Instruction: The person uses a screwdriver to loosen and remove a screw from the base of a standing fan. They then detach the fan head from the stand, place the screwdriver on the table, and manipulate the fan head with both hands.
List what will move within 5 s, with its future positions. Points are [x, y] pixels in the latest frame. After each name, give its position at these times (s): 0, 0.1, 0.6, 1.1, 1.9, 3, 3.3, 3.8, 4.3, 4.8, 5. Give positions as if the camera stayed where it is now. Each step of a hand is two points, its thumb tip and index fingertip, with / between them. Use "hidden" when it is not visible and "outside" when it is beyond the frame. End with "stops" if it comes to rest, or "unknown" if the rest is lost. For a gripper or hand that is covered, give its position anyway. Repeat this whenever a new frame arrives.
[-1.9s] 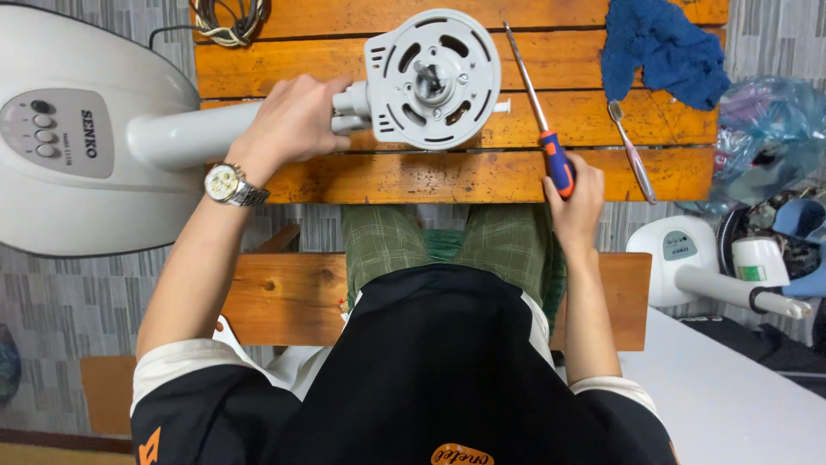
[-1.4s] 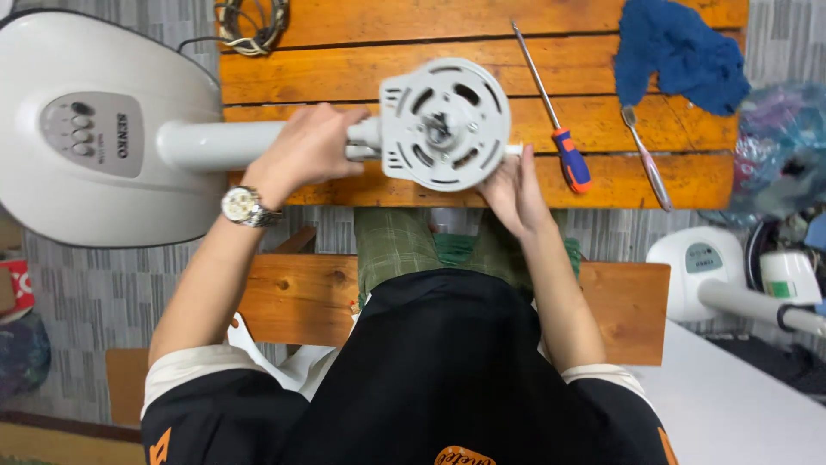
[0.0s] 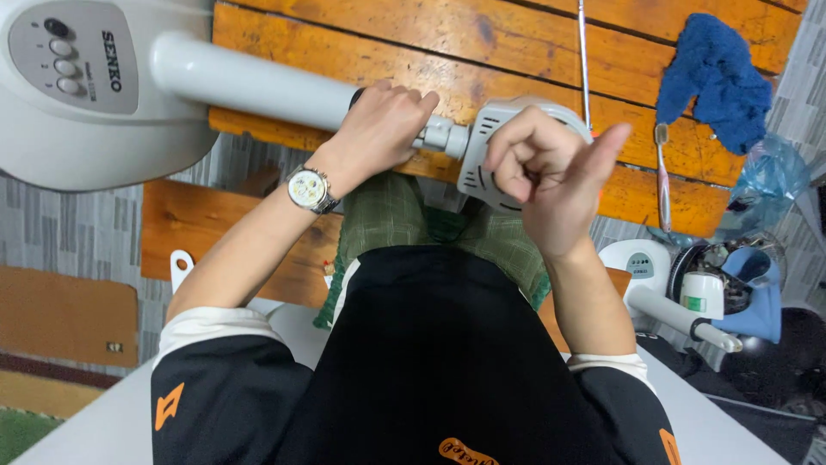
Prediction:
left hand: [403, 143]/[421, 112] [399, 128]/[418, 110] [406, 117]/[425, 105] [410, 118]/[425, 101] [410, 118]/[430, 85] [407, 135]/[426, 96] [409, 142]/[425, 102] [406, 151]/[421, 111] [468, 226]/[502, 107] [487, 204]/[520, 101] [493, 222]/[527, 107]
right hand: [625, 138]/[489, 164] [612, 136]/[493, 166] [574, 138]/[482, 173] [574, 127]/[487, 168] [728, 147]/[633, 131] [556, 174]/[565, 138] [527, 171]/[521, 161] [530, 171]/[523, 165] stops

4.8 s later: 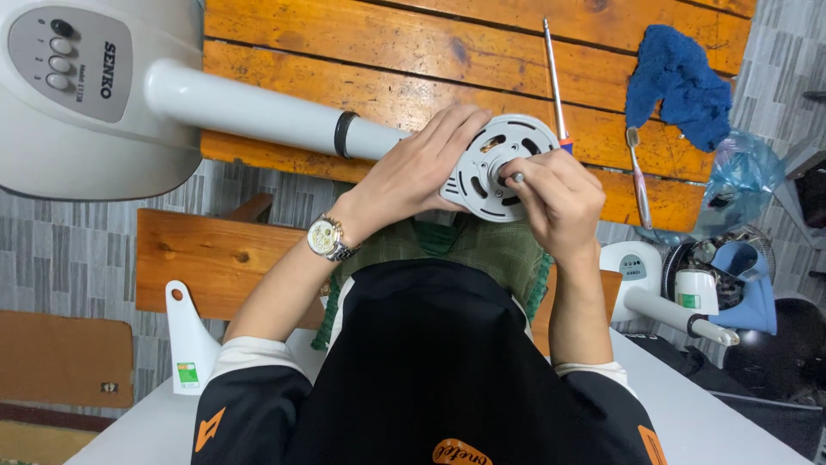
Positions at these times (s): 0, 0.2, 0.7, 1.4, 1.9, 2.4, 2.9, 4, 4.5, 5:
white Senko standing fan: [243, 111] [245, 106] [250, 105] [247, 104] [236, 83] [225, 78] [218, 109] [229, 114] [235, 103] [238, 96]
left hand: [470, 211]/[491, 113] [477, 228]/[498, 119] [521, 197]/[475, 118] [525, 197]/[461, 123] [511, 198]/[458, 119] [500, 161]/[456, 89] [532, 155]/[457, 81] [511, 157]/[464, 73] [510, 159]/[488, 76] [521, 157]/[470, 80]
right hand: [510, 173]/[503, 170] [508, 172]/[501, 171] [505, 174]/[499, 170] [493, 193]/[482, 195] [478, 201]/[470, 205] [492, 165]/[485, 167] [501, 134]/[496, 149] [509, 124]/[503, 136] [500, 132]/[497, 138] [502, 139]/[495, 146]

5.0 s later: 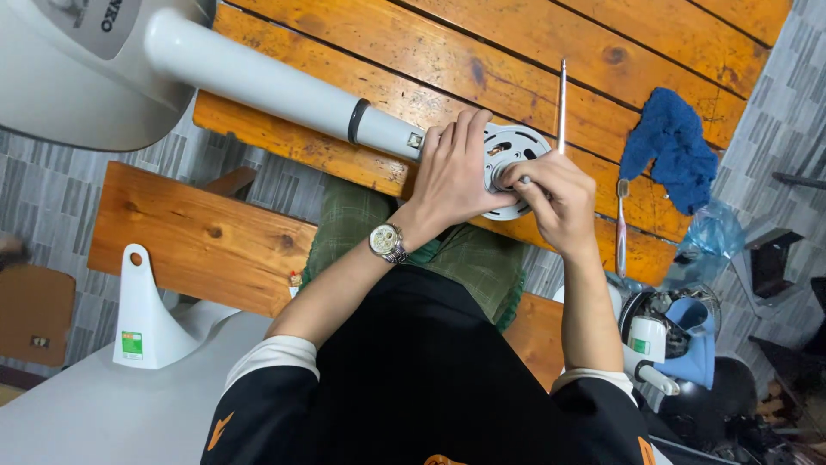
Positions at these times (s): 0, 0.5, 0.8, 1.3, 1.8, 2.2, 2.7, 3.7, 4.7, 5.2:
white Senko standing fan: [252, 80] [257, 80] [256, 78] [260, 82] [260, 84] [261, 85] [269, 85] [265, 87] [274, 90] [275, 90]
left hand: [523, 195]/[489, 112] [520, 183]/[495, 117] [526, 181]/[496, 116] [517, 188]/[502, 115] [487, 178]/[502, 113] [495, 183]/[511, 114] [516, 191]/[501, 116] [528, 190]/[499, 115] [516, 190]/[505, 120] [517, 190]/[506, 122]
right hand: [511, 178]/[502, 183] [512, 205]/[499, 202] [507, 227]/[504, 205] [506, 194]/[508, 198] [517, 186]/[508, 190] [519, 183]/[509, 189] [522, 180]/[510, 185] stops

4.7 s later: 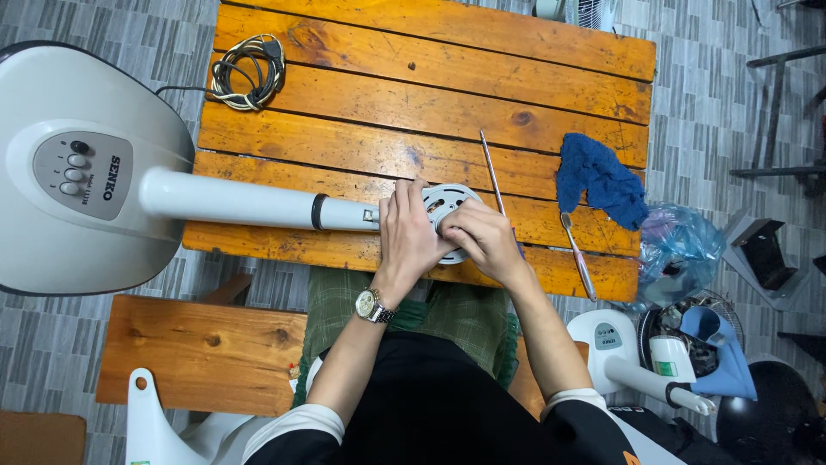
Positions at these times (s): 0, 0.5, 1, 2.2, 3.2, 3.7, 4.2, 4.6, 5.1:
white Senko standing fan: [230, 203] [230, 203] [229, 198] [232, 198] [235, 193] [243, 188] [242, 191] [244, 193] [228, 201]
left hand: [453, 237]/[427, 184] [453, 237]/[428, 186] [452, 236]/[413, 179] [465, 233]/[417, 187] [420, 214]/[406, 205] [421, 216]/[408, 208] [421, 219]/[409, 207] [382, 249]/[383, 204] [371, 244]/[376, 216]
right hand: [444, 226]/[438, 233] [445, 226]/[438, 233] [445, 225]/[438, 230] [498, 223]/[474, 212] [477, 216]/[472, 188] [473, 215]/[470, 190] [475, 218]/[472, 191] [477, 221]/[472, 192] [511, 236]/[529, 220]

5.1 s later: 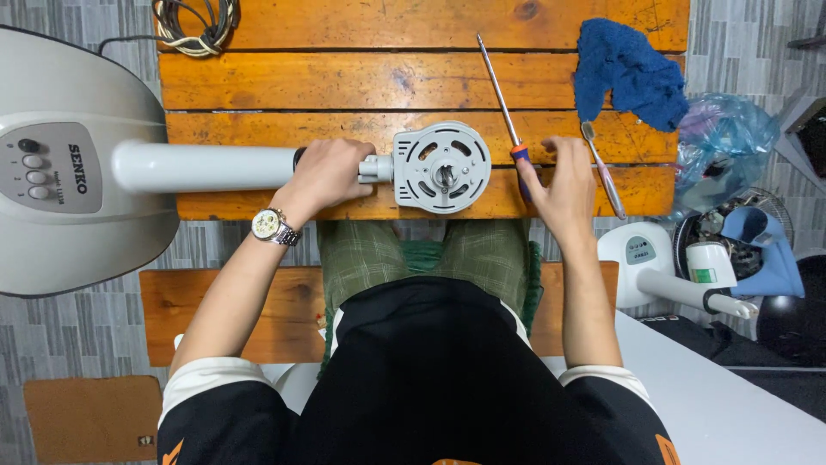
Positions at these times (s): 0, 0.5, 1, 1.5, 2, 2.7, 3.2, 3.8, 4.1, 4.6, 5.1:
screwdriver with blue and orange handle: [510, 127] [512, 124] [590, 151] [521, 98] [509, 88] [592, 130] [519, 167] [467, 241] [465, 241] [477, 235] [472, 238]
left hand: [367, 192]/[368, 161] [368, 195]/[365, 164] [368, 182]/[364, 151] [375, 184]/[369, 153] [367, 173]/[359, 131] [393, 216]/[393, 194] [444, 278]/[452, 274] [310, 221]/[310, 209] [308, 221]/[310, 212] [310, 227]/[309, 225] [309, 230]/[310, 225]
right hand: [521, 162]/[541, 141] [512, 178]/[537, 157] [579, 197]/[579, 193] [517, 148]/[539, 134] [511, 143]/[530, 133] [506, 214]/[527, 211] [453, 271]/[476, 260] [496, 278]/[495, 259] [497, 276]/[496, 259] [514, 272]/[526, 250] [516, 277]/[526, 252]

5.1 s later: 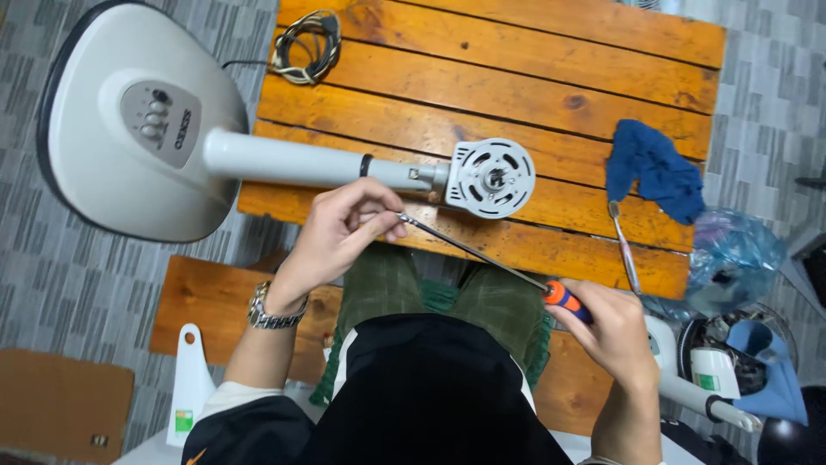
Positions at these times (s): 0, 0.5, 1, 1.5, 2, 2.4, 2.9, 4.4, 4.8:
screwdriver with blue and orange handle: [510, 270] [514, 280] [540, 279] [532, 285] [534, 287] [534, 288] [529, 286] [572, 212] [571, 211]
small metal screw: [399, 216] [405, 218] [395, 223] [394, 241] [397, 245] [397, 246] [400, 247] hidden hidden
left hand: [397, 216]/[398, 212] [400, 220]/[411, 215] [391, 224]/[396, 214] [390, 244]/[394, 235] [394, 248]/[397, 240] [394, 249]/[398, 240] [395, 250]/[399, 242] [417, 287]/[415, 283] [419, 287]/[414, 286]
right hand: [548, 310]/[560, 290] [560, 325]/[568, 288] [650, 349]/[632, 305] [645, 329]/[617, 296] [648, 328]/[619, 297] [646, 328]/[617, 297] [638, 323]/[607, 296] [553, 260]/[578, 242] [593, 283]/[591, 287]

